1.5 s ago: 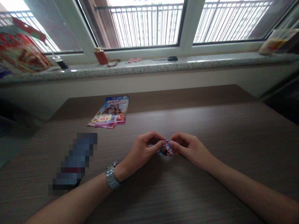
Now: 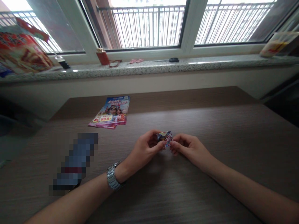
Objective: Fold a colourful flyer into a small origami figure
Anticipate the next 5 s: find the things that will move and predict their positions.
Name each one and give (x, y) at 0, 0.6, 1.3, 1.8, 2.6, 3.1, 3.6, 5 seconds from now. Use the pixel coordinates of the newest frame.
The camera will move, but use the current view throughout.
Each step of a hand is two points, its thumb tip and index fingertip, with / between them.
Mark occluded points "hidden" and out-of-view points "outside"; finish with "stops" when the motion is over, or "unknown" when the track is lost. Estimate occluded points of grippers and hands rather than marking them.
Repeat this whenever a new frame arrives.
folded colourful flyer: (165, 139) (167, 140) (171, 141) (167, 140) stops
left hand: (167, 143)/(165, 138) (166, 143)/(163, 149) (167, 143)/(165, 149) (164, 142)/(163, 147) (166, 143)/(164, 147) (166, 145)/(163, 149) (165, 144)/(162, 148) (166, 145)/(165, 146)

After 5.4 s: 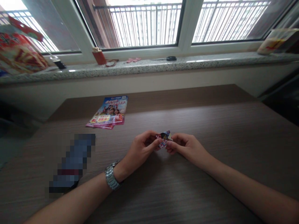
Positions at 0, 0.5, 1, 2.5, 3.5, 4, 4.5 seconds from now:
left hand: (163, 141)/(162, 140) (162, 140)/(162, 142) (161, 141)/(162, 145) (164, 145)/(163, 142) (163, 142)/(163, 143) (158, 142)/(163, 142) (158, 144)/(164, 142)

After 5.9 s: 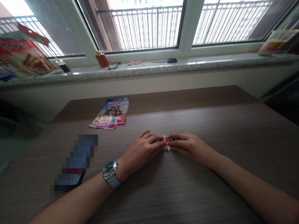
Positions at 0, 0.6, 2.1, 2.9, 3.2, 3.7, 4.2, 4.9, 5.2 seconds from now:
left hand: (162, 148)/(169, 143) (165, 151)/(168, 146) (164, 149)/(164, 137) (163, 144)/(163, 144) (162, 143)/(163, 143) (158, 138)/(160, 135) (157, 137)/(157, 135) (162, 148)/(164, 140) (163, 148)/(162, 140)
right hand: (172, 148)/(167, 146) (171, 150)/(165, 147) (168, 148)/(164, 137) (172, 144)/(170, 145) (173, 143)/(172, 143) (176, 138)/(174, 136) (175, 142)/(174, 131) (174, 146)/(170, 138) (173, 146)/(170, 139)

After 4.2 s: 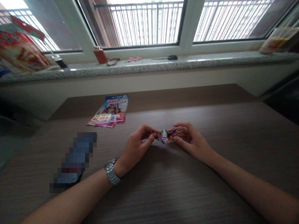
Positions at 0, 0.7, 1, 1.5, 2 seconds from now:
left hand: (157, 135)/(157, 133) (162, 146)/(164, 138) (162, 146)/(162, 138) (162, 143)/(159, 139) (162, 141)/(161, 138)
right hand: (175, 140)/(174, 129) (173, 144)/(169, 136) (172, 145)/(170, 137) stops

